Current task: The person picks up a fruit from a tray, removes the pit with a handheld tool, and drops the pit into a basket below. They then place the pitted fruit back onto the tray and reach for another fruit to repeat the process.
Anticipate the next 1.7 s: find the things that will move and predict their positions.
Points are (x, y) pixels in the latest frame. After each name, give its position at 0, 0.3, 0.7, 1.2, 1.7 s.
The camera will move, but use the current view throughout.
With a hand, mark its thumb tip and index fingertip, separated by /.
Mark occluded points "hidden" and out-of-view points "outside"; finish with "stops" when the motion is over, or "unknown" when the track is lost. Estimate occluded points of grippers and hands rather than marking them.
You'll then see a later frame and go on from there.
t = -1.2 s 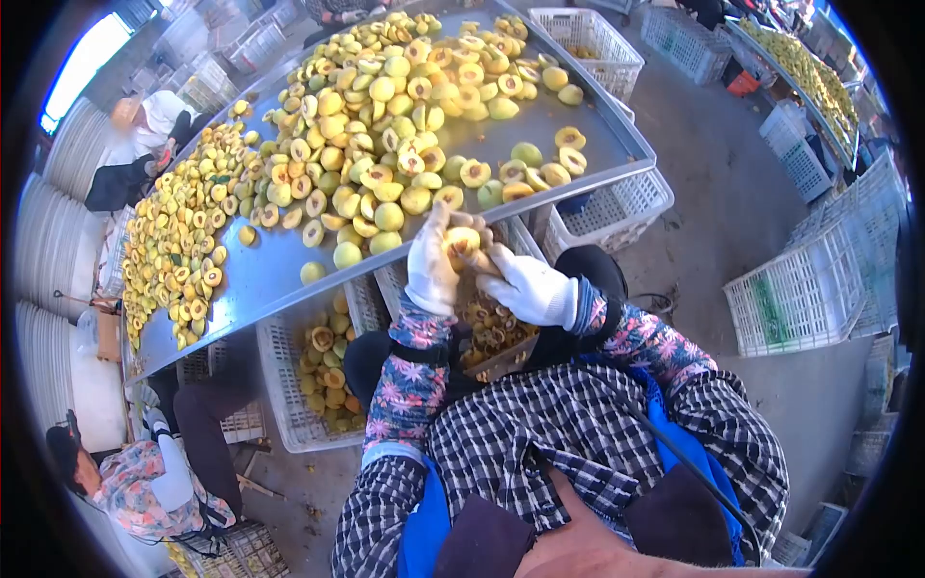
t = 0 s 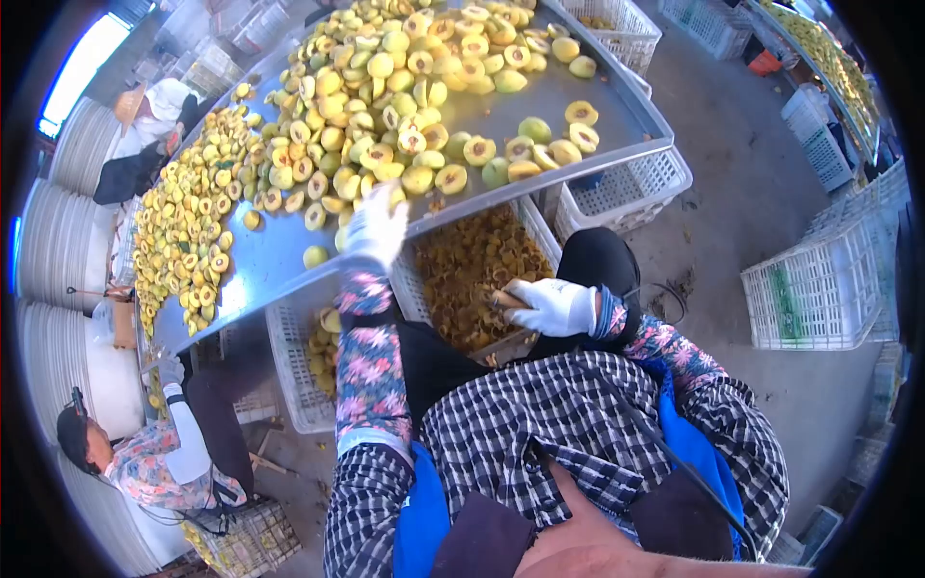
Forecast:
yellow peach half: (451, 179) (457, 178) (431, 201) (442, 216) (457, 224)
handheld pitting tool: (506, 299) (513, 298) (492, 237) (468, 231) (475, 243)
left hand: (402, 207)/(390, 187) (461, 188)/(459, 166) (410, 183)/(425, 173) (412, 194)/(436, 184) (428, 198)/(454, 196)
right hand: (512, 317)/(514, 300) (515, 317)/(517, 298) (498, 263)/(500, 235) (471, 256)/(479, 221) (475, 256)/(465, 255)

